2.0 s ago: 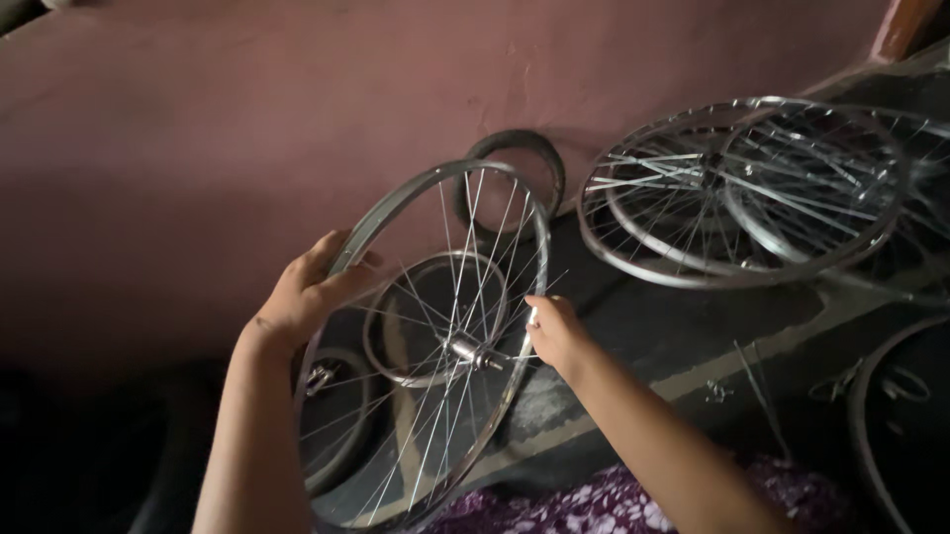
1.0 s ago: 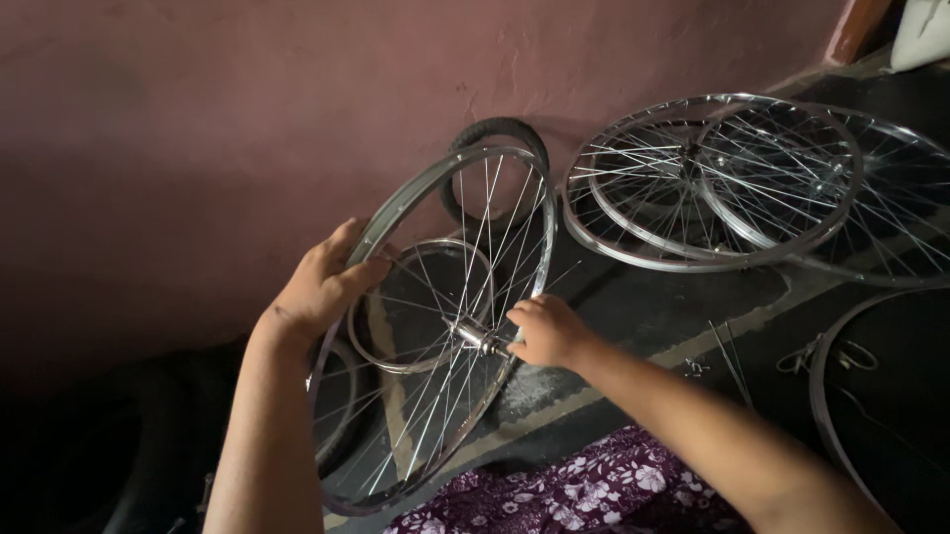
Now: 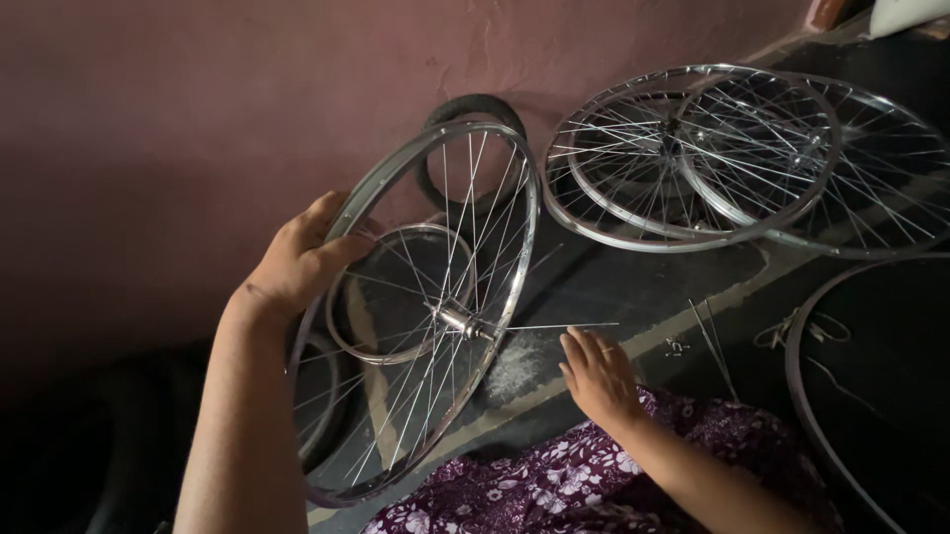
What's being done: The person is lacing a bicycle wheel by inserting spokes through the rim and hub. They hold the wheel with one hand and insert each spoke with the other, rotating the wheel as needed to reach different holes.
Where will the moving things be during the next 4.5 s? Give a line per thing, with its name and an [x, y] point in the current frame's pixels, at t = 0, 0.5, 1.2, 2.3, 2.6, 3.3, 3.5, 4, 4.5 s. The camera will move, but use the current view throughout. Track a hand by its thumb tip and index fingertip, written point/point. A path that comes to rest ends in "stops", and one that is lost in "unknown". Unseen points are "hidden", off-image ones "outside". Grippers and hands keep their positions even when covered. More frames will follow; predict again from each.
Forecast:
left hand: [362, 245]/[366, 201] [350, 249]/[354, 214] [337, 237]/[342, 213] [341, 238]/[343, 212] [341, 238]/[345, 208] [344, 239]/[347, 210] [343, 241]/[344, 210] [344, 239]/[345, 210] [345, 240]/[345, 201]
right hand: [557, 364]/[562, 335] [595, 368]/[585, 353] [530, 305]/[516, 288] [548, 294]/[550, 296] [545, 267]/[552, 269] [495, 325]/[494, 326] [485, 317]/[488, 322] [473, 299]/[471, 299] [465, 289]/[458, 260]

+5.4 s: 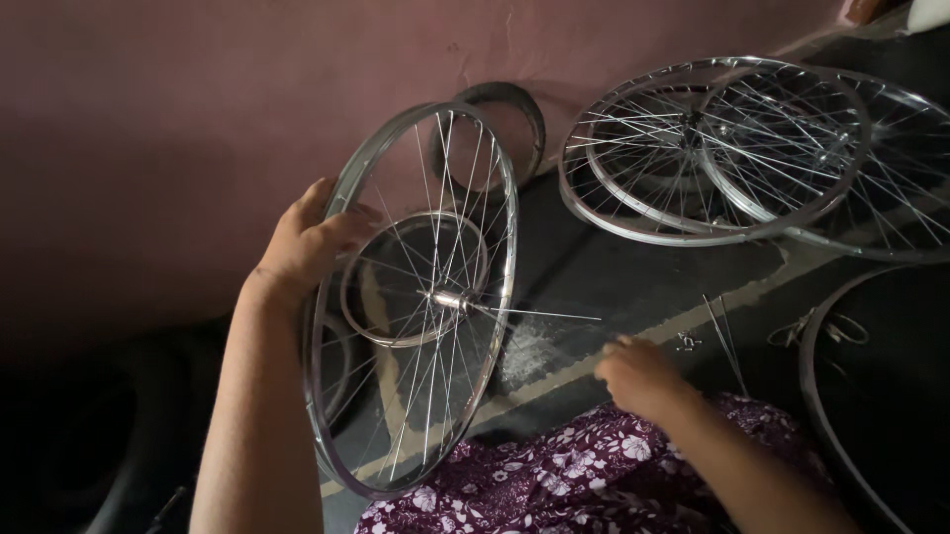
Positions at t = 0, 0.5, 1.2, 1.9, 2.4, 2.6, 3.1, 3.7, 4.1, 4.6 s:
silver spoked bicycle wheel: [414, 297] [414, 297] [410, 297] [408, 298] [425, 293] [441, 282] [489, 270] [459, 294] [437, 293] [461, 276]
left hand: [364, 222]/[360, 189] [360, 223]/[354, 184] [352, 219]/[348, 187] [329, 334]/[250, 283] [423, 469]/[378, 445] [386, 419]/[335, 385] [351, 340]/[316, 313] [390, 236]/[356, 209] [339, 310]/[318, 269] [399, 240]/[381, 202]
right hand: [599, 382]/[591, 375] [571, 317]/[560, 321] [651, 346]/[649, 351] [463, 406]/[453, 399] [549, 405]/[532, 397] [563, 386]/[553, 389] [605, 356]/[577, 357] [628, 365]/[603, 361] [630, 356]/[610, 352] [559, 420]/[546, 407]

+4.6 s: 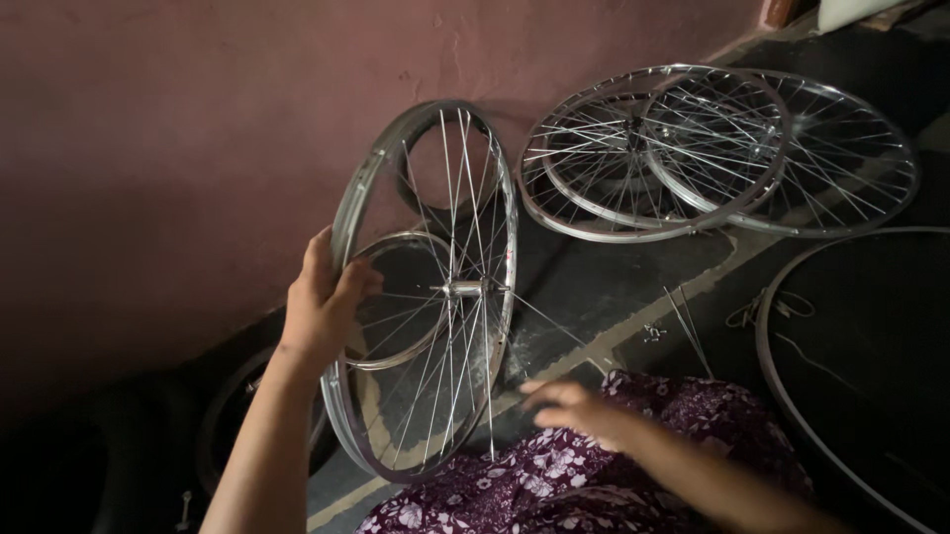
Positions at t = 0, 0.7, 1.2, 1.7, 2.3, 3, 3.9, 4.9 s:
silver spoked bicycle wheel: [423, 291] [418, 285] [417, 285] [418, 287] [414, 280] [392, 305] stops
left hand: [358, 261]/[339, 227] [351, 250]/[336, 222] [346, 254]/[335, 221] [360, 248]/[341, 219] [387, 428]/[349, 409] [324, 201]/[304, 185] [327, 216]/[304, 185] [342, 428]/[293, 406]
right hand: [537, 423]/[524, 413] [630, 214]/[667, 195] [455, 375]/[435, 335] [466, 379]/[444, 343] [553, 383]/[541, 366] [555, 402]/[544, 385] [440, 339]/[449, 334] [525, 317]/[505, 307]

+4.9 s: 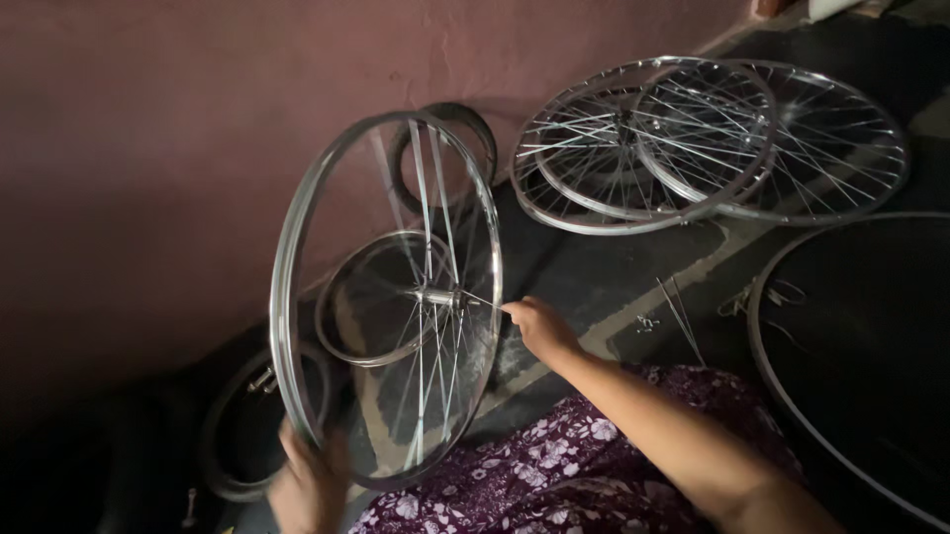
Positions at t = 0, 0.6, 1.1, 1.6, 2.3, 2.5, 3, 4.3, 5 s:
silver spoked bicycle wheel: [390, 300] [425, 279] [427, 296] [419, 315] [406, 314] [400, 315] [385, 321] stops
left hand: [338, 425]/[289, 403] [368, 320]/[320, 269] [347, 290]/[321, 240] [416, 170]/[404, 147] [376, 153]/[364, 139] [365, 158]/[350, 143] [334, 171]/[322, 157] [336, 174]/[321, 158] [333, 211]/[315, 184]
right hand: [519, 311]/[500, 302] [522, 308]/[511, 298] [522, 335]/[509, 328] [474, 328]/[473, 303] [520, 288]/[522, 271] [434, 349]/[423, 336] [504, 281]/[525, 249] [461, 429]/[443, 429] [406, 266]/[384, 216]

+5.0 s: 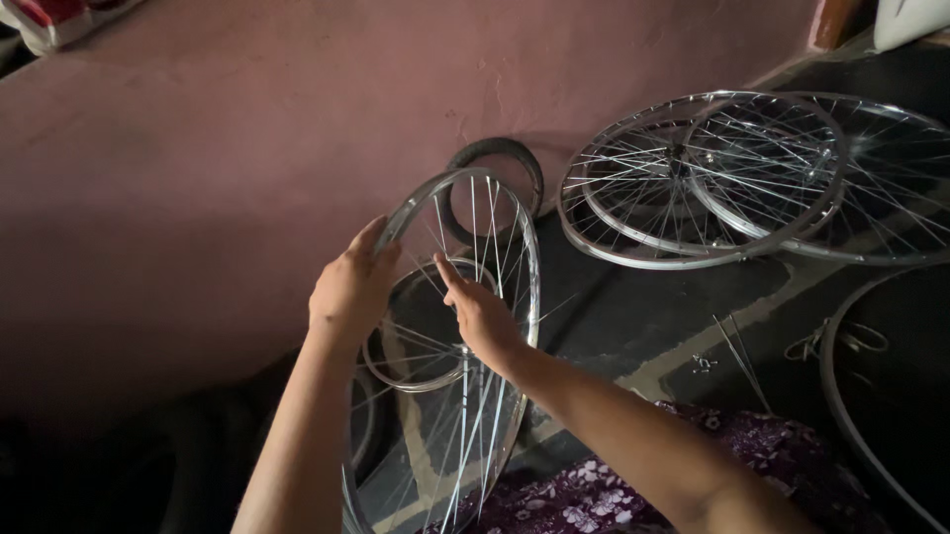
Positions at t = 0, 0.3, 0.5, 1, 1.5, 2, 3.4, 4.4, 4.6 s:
left hand: [396, 245]/[379, 219] [394, 258]/[378, 229] [396, 249]/[380, 221] [403, 259]/[386, 227] [386, 293]/[365, 258] [376, 355]/[349, 313] [422, 448]/[419, 404] [411, 503]/[422, 452] [437, 468]/[433, 415]
right hand: [458, 297]/[441, 250] [468, 297]/[450, 250] [474, 299]/[451, 253] [462, 290]/[473, 299] [432, 260]/[434, 257] [403, 260]/[418, 275] [645, 294]/[639, 288] [687, 359]/[685, 356] [670, 352]/[670, 338]

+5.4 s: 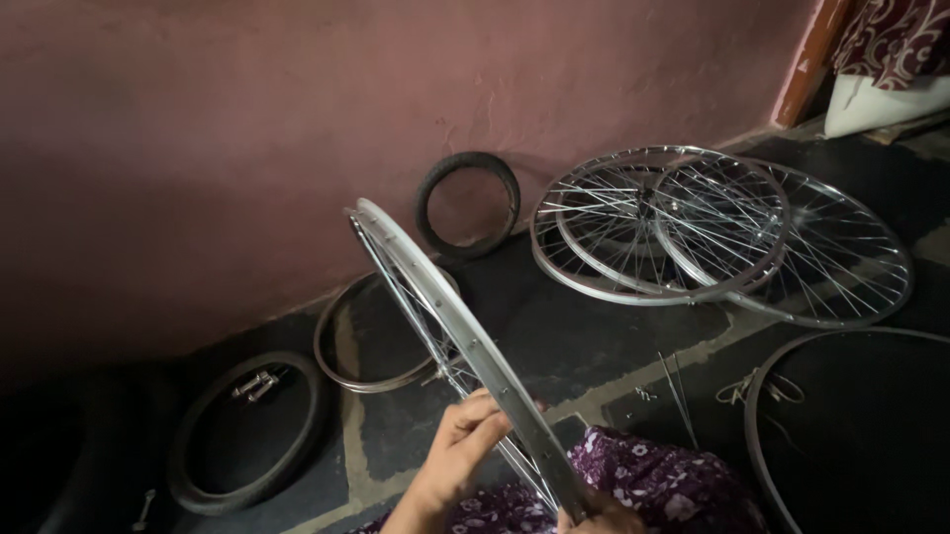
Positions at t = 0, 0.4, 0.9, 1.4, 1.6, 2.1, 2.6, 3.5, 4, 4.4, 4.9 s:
left hand: [502, 424]/[522, 411] [540, 426]/[542, 428] [539, 429]/[548, 426] [546, 426]/[552, 422] [548, 426]/[555, 421] [547, 425]/[558, 420] [546, 425]/[556, 417] [546, 428]/[554, 425] [545, 425]/[556, 418] [544, 430]/[553, 422] [547, 432]/[564, 433]
right hand: [552, 520]/[554, 512] [561, 512]/[560, 505] [610, 461]/[606, 444] [560, 434]/[557, 414] [565, 436]/[562, 417] [562, 441]/[561, 420] [563, 441]/[560, 421] [568, 437]/[570, 421] [558, 439]/[561, 425] [547, 451]/[553, 432] [593, 463]/[595, 429]

